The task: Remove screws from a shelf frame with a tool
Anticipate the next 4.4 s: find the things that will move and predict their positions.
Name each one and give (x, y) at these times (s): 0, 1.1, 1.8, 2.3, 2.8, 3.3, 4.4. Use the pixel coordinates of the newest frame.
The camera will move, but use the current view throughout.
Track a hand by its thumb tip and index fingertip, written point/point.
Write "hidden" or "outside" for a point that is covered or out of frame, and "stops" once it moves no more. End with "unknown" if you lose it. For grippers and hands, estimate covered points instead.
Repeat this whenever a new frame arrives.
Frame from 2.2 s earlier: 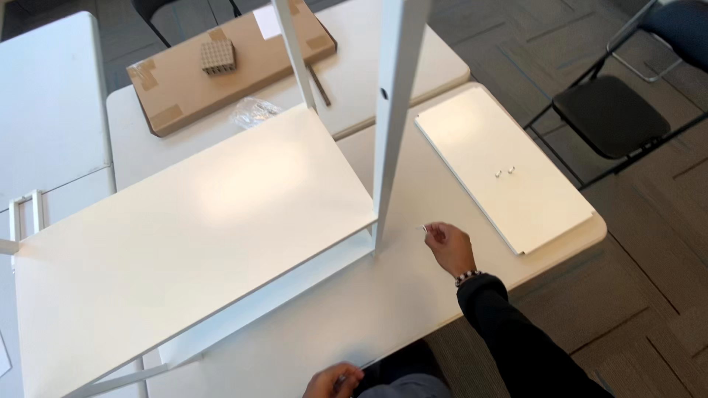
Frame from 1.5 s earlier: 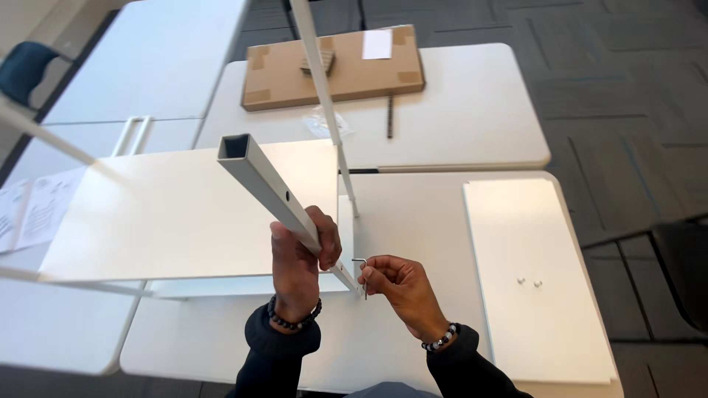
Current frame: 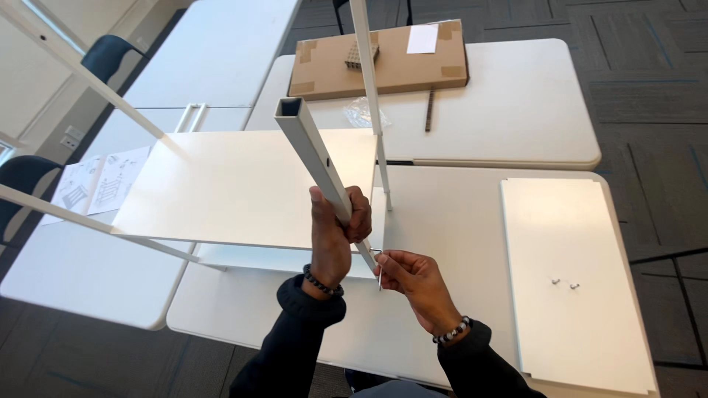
L-shaped metal hex key: (379, 270) (381, 250) (381, 255) (380, 256) (385, 235) (385, 243) (392, 253)
left hand: (310, 192)/(351, 228) (326, 195)/(359, 227) (324, 200)/(357, 228) (324, 198)/(357, 227) (318, 201)/(363, 223) stops
right hand: (379, 260)/(371, 261) (395, 273)/(384, 267) (395, 264)/(373, 261) (418, 243)/(403, 207) (431, 235)/(411, 213) (420, 244)/(399, 229) (386, 260)/(393, 243)

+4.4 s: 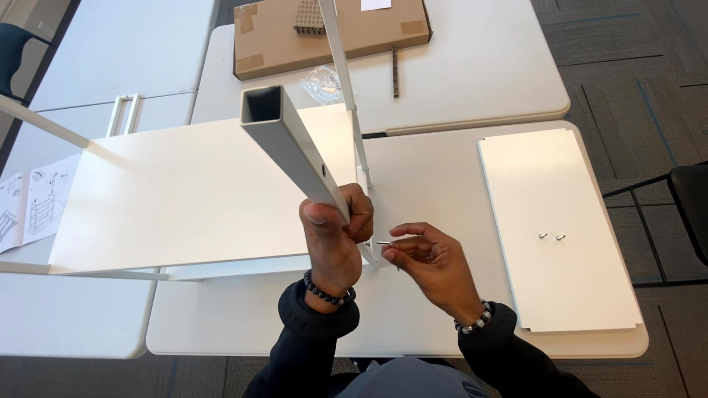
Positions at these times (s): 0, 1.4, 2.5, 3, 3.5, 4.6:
L-shaped metal hex key: (389, 247) (407, 287) stops
small silver screw: (368, 243) (366, 246) hidden hidden hidden (340, 258)
left hand: (303, 214)/(357, 227) (304, 216)/(363, 229) (323, 204)/(364, 236) (325, 195)/(360, 235) (321, 204)/(364, 236) (308, 204)/(360, 234)
right hand: (384, 254)/(389, 234) (371, 237)/(368, 240) (377, 251)/(398, 250) (369, 240)/(373, 235) (374, 255)/(401, 255) (367, 250)/(385, 243)

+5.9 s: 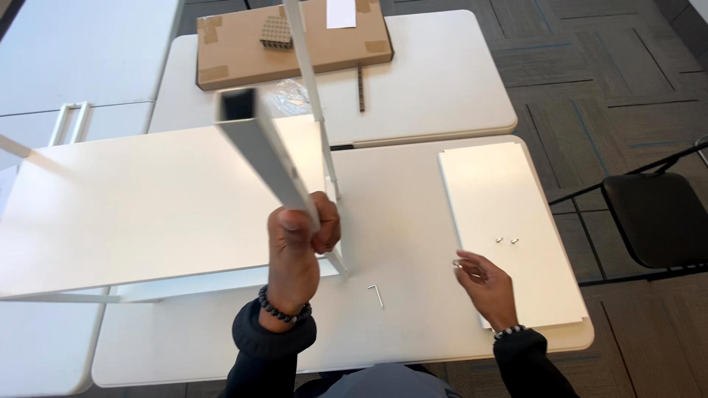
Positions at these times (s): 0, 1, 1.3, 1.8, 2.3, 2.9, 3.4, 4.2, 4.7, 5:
L-shaped metal hex key: (378, 294) (378, 294) (378, 294) (378, 294) (377, 290) (389, 249) (346, 142) (328, 130) stops
small silver screw: (457, 264) hidden hidden (511, 275) stops
left hand: (277, 221)/(327, 242) (293, 228)/(317, 241) (292, 230)/(317, 241) (292, 228)/(326, 236) (304, 230)/(337, 238) (279, 215)/(337, 231) (287, 38)/(277, 35) (288, 12)/(316, 56) (287, 9)/(316, 51) (286, 8)/(314, 51)
right hand: (455, 274)/(459, 255) (503, 273)/(501, 263) (475, 271)/(471, 265) (383, 292)/(385, 286) (383, 285)/(385, 282) (388, 247)/(379, 250) (345, 133)/(345, 135) (325, 124)/(326, 130) (328, 122)/(330, 122) (326, 120)/(328, 125)

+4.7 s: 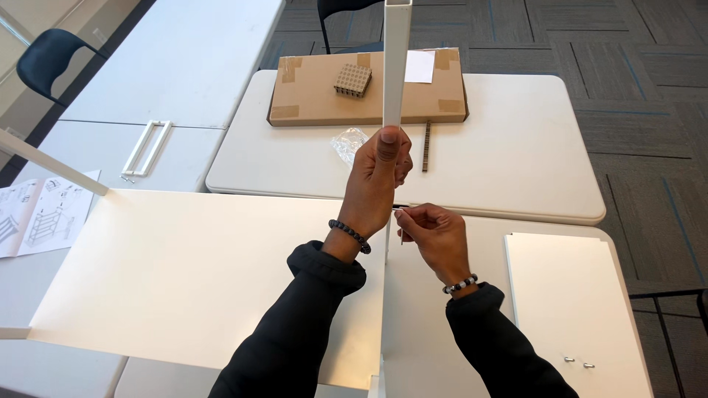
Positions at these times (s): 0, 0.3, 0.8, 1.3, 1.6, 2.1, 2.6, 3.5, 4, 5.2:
L-shaped metal hex key: (400, 226) (401, 227) (399, 216) (396, 210) (396, 205) (397, 197) (398, 189) (391, 255) (398, 257) (396, 223)
left hand: (386, 129)/(406, 164) (385, 127)/(403, 164) (381, 125)/(399, 161) (379, 119)/(397, 156) (377, 118)/(395, 155) (377, 118)/(398, 155) (378, 120)/(397, 158) (374, 117)/(392, 156) (371, 123)/(391, 159) (372, 124)/(391, 162)
right hand: (397, 215)/(400, 213) (396, 213)/(396, 215) (403, 227)/(395, 213) (405, 223)/(393, 213) (406, 220)/(394, 212) (404, 198)/(393, 203) (405, 181)/(398, 178) (417, 243)/(412, 242) (399, 269)/(398, 266) (396, 216)/(388, 215)

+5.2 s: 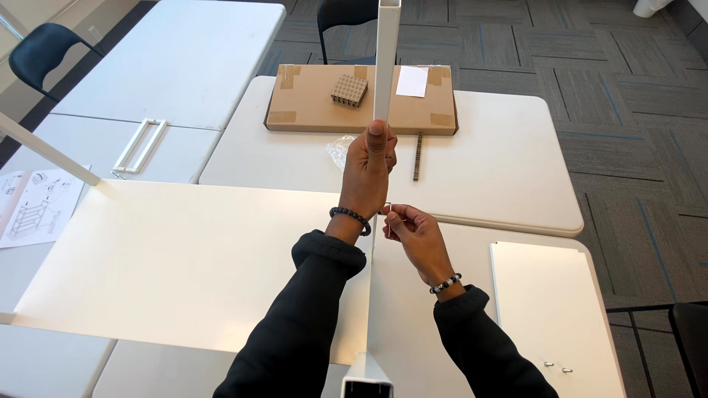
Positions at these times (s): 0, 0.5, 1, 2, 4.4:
left hand: (374, 121)/(388, 158) (375, 121)/(390, 157) (374, 121)/(387, 160) (374, 123)/(391, 160) (398, 274)/(392, 271)
right hand: (389, 213)/(382, 213) (390, 211)/(382, 212) (385, 211)/(387, 202) (423, 205)/(398, 201) outside/(697, 374)

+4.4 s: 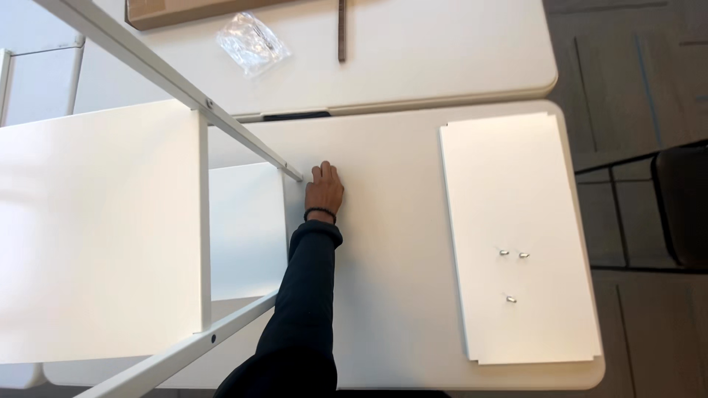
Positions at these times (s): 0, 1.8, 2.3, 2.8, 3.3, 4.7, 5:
L-shaped metal hex key: hidden (298, 109) (215, 101) (216, 112) (179, 76) (210, 106) (218, 125)
left hand: (337, 178)/(329, 175) outside outside outside outside outside outside
right hand: (686, 257)/(641, 244) (297, 126)/(303, 113) (210, 117)/(222, 106) (206, 122)/(220, 112) (184, 98)/(186, 64) (189, 107)/(199, 94) (195, 110)/(210, 101)

